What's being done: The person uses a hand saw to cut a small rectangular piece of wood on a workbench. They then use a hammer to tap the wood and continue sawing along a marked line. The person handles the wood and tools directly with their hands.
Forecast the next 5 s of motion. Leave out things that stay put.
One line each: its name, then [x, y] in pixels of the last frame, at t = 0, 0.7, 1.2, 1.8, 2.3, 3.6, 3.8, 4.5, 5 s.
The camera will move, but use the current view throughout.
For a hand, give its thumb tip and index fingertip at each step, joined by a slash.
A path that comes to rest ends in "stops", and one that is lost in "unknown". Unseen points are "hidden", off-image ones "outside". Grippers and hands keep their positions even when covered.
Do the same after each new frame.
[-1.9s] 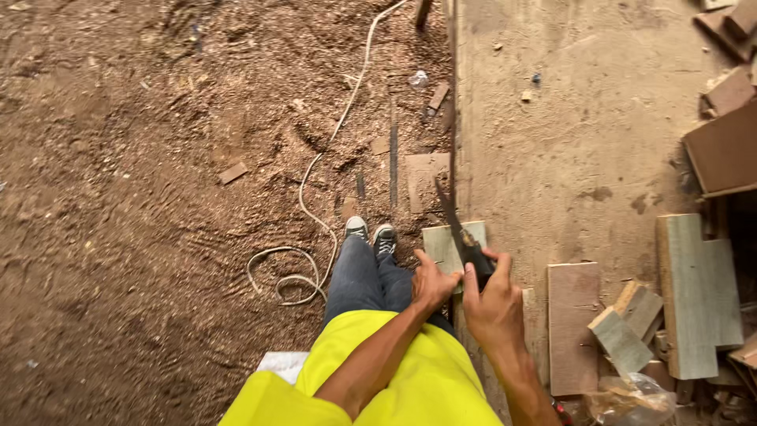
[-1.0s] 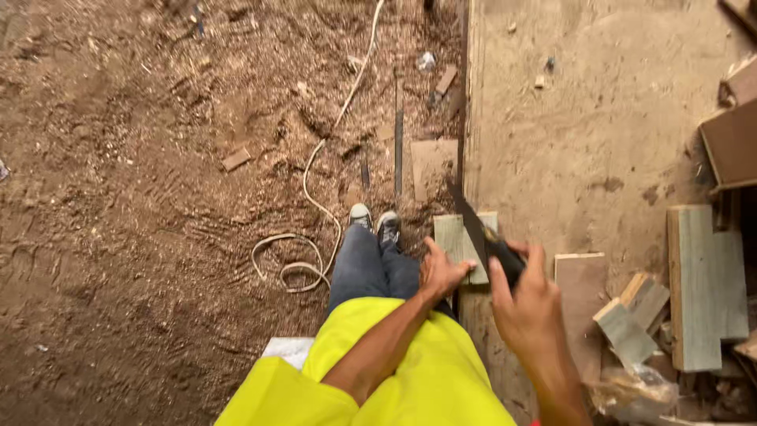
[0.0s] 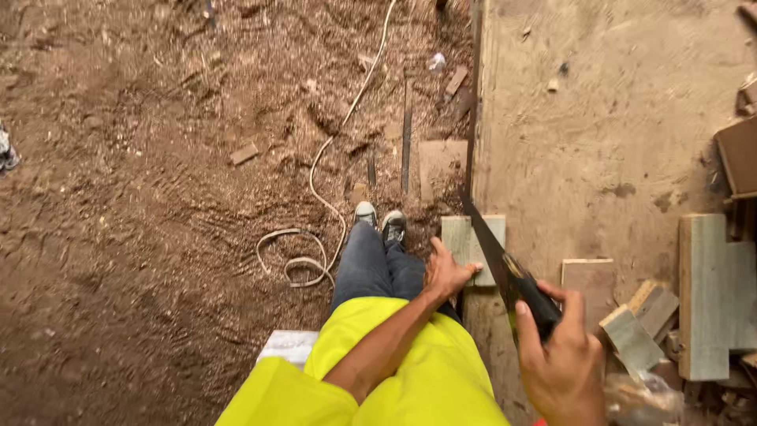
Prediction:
hand saw with black handle: [500, 266] [478, 218] [503, 220] [565, 217] [605, 224] [540, 191] [552, 199] [609, 205] [601, 201]
small gray-green notched wood square: [471, 248] [467, 246] [480, 238] [473, 210] [478, 237] [548, 319] [519, 240] [504, 235] [450, 208]
left hand: [476, 263]/[434, 238] [473, 267]/[428, 237] [470, 234]/[458, 226] [459, 215]/[456, 211] [441, 232]/[442, 243] [497, 277]/[498, 286] [468, 241]/[469, 228] [459, 205]/[469, 193] [423, 186]/[426, 187]
right hand: [519, 297]/[541, 283] [496, 262]/[511, 253] [515, 306]/[536, 297] [606, 373]/[619, 365] [613, 322]/[632, 322] [489, 254]/[510, 251] [518, 273]/[539, 271] [572, 355]/[553, 326] [671, 375]/[641, 300]

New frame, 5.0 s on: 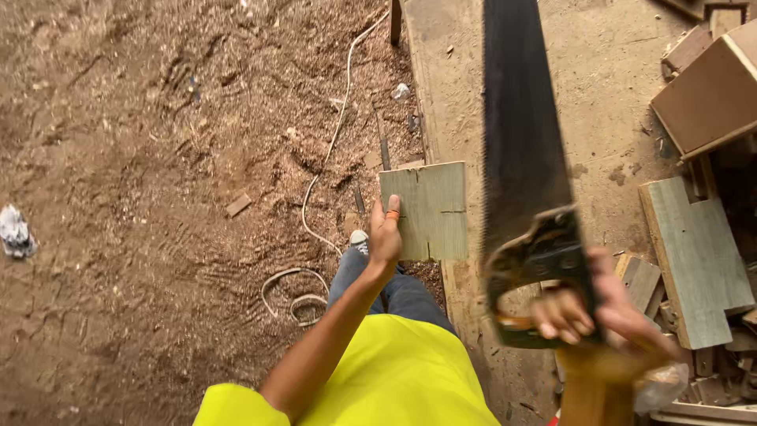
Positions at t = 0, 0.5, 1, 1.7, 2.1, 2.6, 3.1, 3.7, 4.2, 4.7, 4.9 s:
hand saw with black handle: [526, 172] [440, 191] [431, 213] [428, 203] [450, 281] [429, 201] [462, 281] [435, 221] [442, 226] [436, 242] [446, 276]
small gray-green notched wood square: [426, 212] [434, 237] [435, 237] [441, 237] [447, 251] [444, 226] [445, 238] [451, 245] [452, 242] [442, 243] [443, 241]
left hand: [395, 194]/[401, 197] [420, 219]/[410, 220] [417, 213]/[409, 219] [425, 219]/[420, 229] [427, 221]/[421, 230] [429, 226]/[419, 228] [426, 219]/[420, 225] [433, 222]/[419, 222] [432, 215]/[430, 224] [423, 215]/[418, 225] [421, 216]/[413, 223]
right hand: [617, 322]/[583, 257] [464, 249]/[469, 231] [445, 270]/[448, 255] [423, 245]/[426, 228] [460, 342]/[467, 313] [429, 247]/[436, 229] [480, 353]/[491, 323] [441, 277]/[442, 248] [452, 290]/[455, 265] [448, 301]/[453, 270] [467, 333]/[471, 299]

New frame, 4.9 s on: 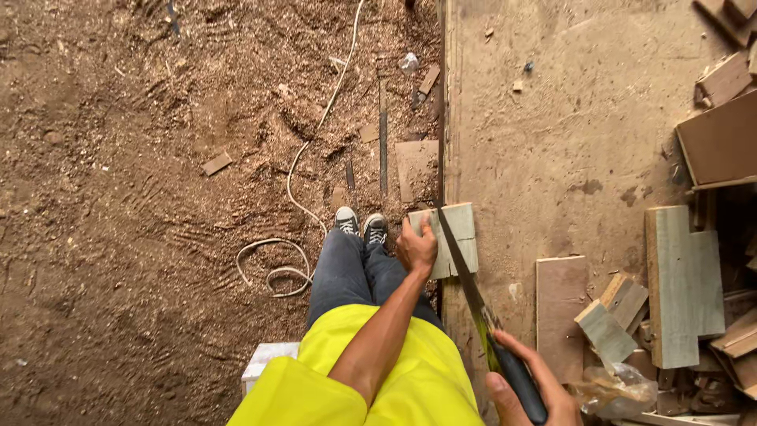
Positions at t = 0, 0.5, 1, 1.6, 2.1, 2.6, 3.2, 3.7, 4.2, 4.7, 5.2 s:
hand saw with black handle: [472, 296] [446, 210] [454, 237] [455, 260] [466, 271] [471, 279] [445, 187] [452, 203] [461, 243] [470, 272] [437, 228]
small gray-green notched wood square: [444, 241] [445, 242] [445, 246] [442, 243] [451, 245] [451, 237] [435, 223] [447, 237] [448, 239] [443, 241] [456, 235]
right hand: [493, 360]/[497, 323] [457, 256]/[459, 236] [468, 300]/[491, 285] [470, 336]/[494, 310] [487, 343]/[511, 322] [492, 361]/[515, 341] [448, 218]/[461, 206] [470, 275]/[487, 265] [482, 315]/[500, 302] [501, 334]/[521, 317] [434, 244]/[448, 228]

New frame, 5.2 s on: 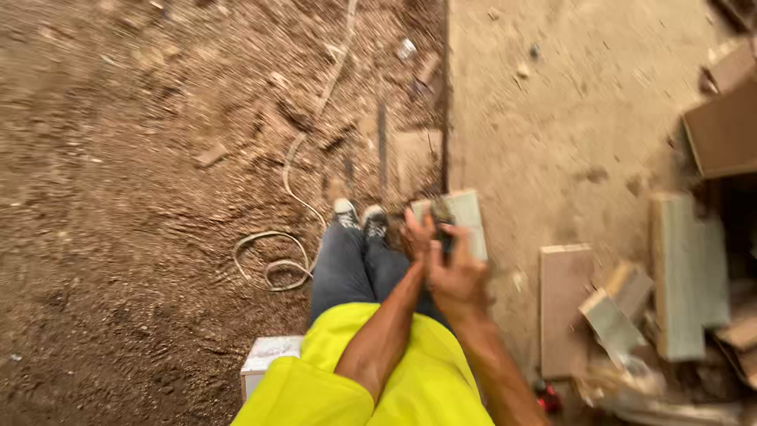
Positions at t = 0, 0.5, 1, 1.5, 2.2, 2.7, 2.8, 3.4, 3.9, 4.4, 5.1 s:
hand saw with black handle: [440, 213] [462, 202] [456, 195] [465, 207] [453, 198] [455, 195] [464, 196] [459, 190] [456, 201] [487, 233] [462, 193]
small gray-green notched wood square: [459, 220] [451, 232] [444, 218] [450, 217] [441, 218] [438, 210] [450, 217] [446, 213] [442, 219] [459, 221] [445, 222]
left hand: [431, 200]/[419, 205] [440, 203]/[422, 202] [463, 239]/[410, 200] [463, 235]/[409, 195] [465, 228]/[406, 197] [464, 230]/[409, 196] [470, 227]/[414, 190] [464, 236]/[411, 198] [462, 227]/[408, 198] [468, 245]/[416, 201] [453, 231]/[413, 193]
right hand: [437, 230]/[451, 213] [485, 255]/[501, 244] [469, 234]/[483, 222] [483, 243]/[502, 229] [470, 214]/[488, 199] [473, 211]/[491, 198] [474, 211]/[492, 195] [471, 211]/[486, 198] [472, 217]/[491, 204] [511, 278]/[532, 261] [477, 219]/[491, 209]

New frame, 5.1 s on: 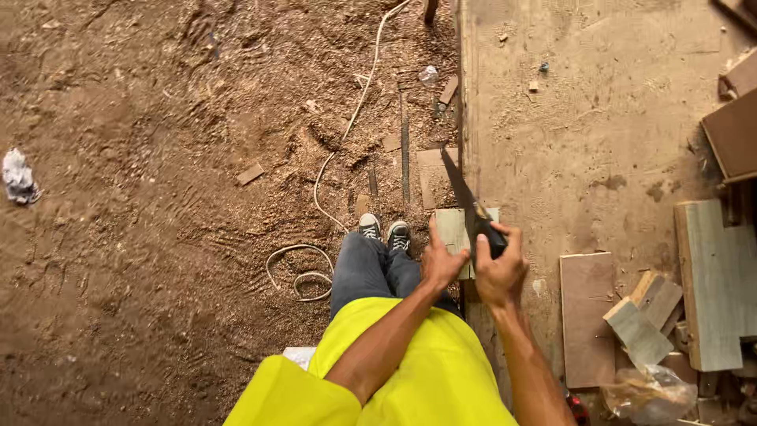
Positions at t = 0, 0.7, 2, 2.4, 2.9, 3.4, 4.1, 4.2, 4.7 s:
hand saw with black handle: [468, 206] [498, 182] [504, 191] [507, 176] [515, 170] [576, 165] [591, 174] [582, 187] [582, 197]
small gray-green notched wood square: [460, 240] [455, 214] [453, 227] [459, 220] [461, 230] [428, 246] [499, 184] [507, 193] [510, 245]
left hand: [468, 249]/[429, 213] [464, 226]/[445, 221] [449, 235]/[442, 223] [451, 234]/[443, 224] [466, 235]/[455, 226] [415, 242]/[407, 231] [480, 188]/[496, 182] [486, 181]/[507, 181] [492, 245]/[493, 242]
right hand: [485, 230]/[498, 221] [522, 261]/[539, 252] [564, 264]/[573, 257] [578, 257]/[592, 246] [555, 258]/[574, 250] [606, 238]/[636, 235] [572, 240]/[598, 235] [558, 247]/[584, 243] [570, 265]/[588, 265]

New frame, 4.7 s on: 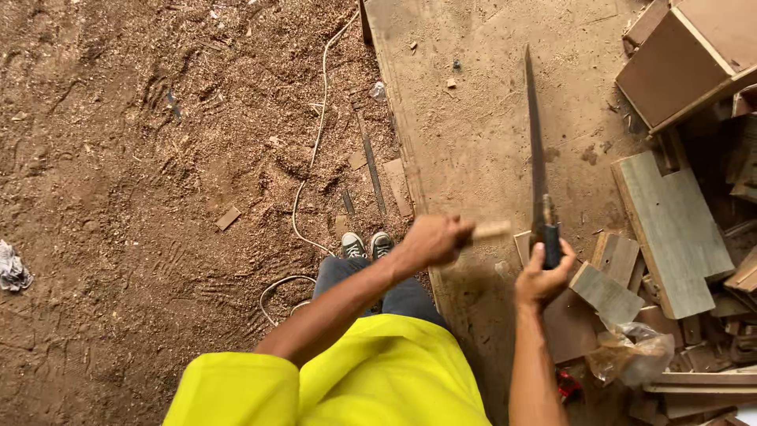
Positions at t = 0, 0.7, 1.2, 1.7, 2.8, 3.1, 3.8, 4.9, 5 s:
hand saw with black handle: [539, 178] [558, 187] [538, 179] [542, 192] stops
small gray-green notched wood square: [479, 237] [472, 146] [469, 224] [469, 240] [472, 283] [463, 305] [450, 293] [446, 302] [448, 301]
red claw hammer: [565, 388] [565, 388] [565, 388] [565, 388] [565, 388] [565, 388] [514, 380] [449, 361] [457, 362]
left hand: [462, 239]/[463, 236] [456, 149]/[452, 147] [426, 208]/[435, 217] [423, 219]/[425, 238] [438, 239]/[454, 242] [451, 265]/[455, 269] [459, 284]/[451, 266] [430, 314]/[467, 271] [430, 313]/[468, 270]
right hand: [542, 245]/[560, 243] [540, 248]/[561, 245] [498, 247]/[506, 238] [522, 211]/[505, 219] [514, 332]/[503, 311] [514, 383]/[506, 367] [490, 372]/[508, 379] [432, 348]/[422, 352] [440, 352]/[430, 349]

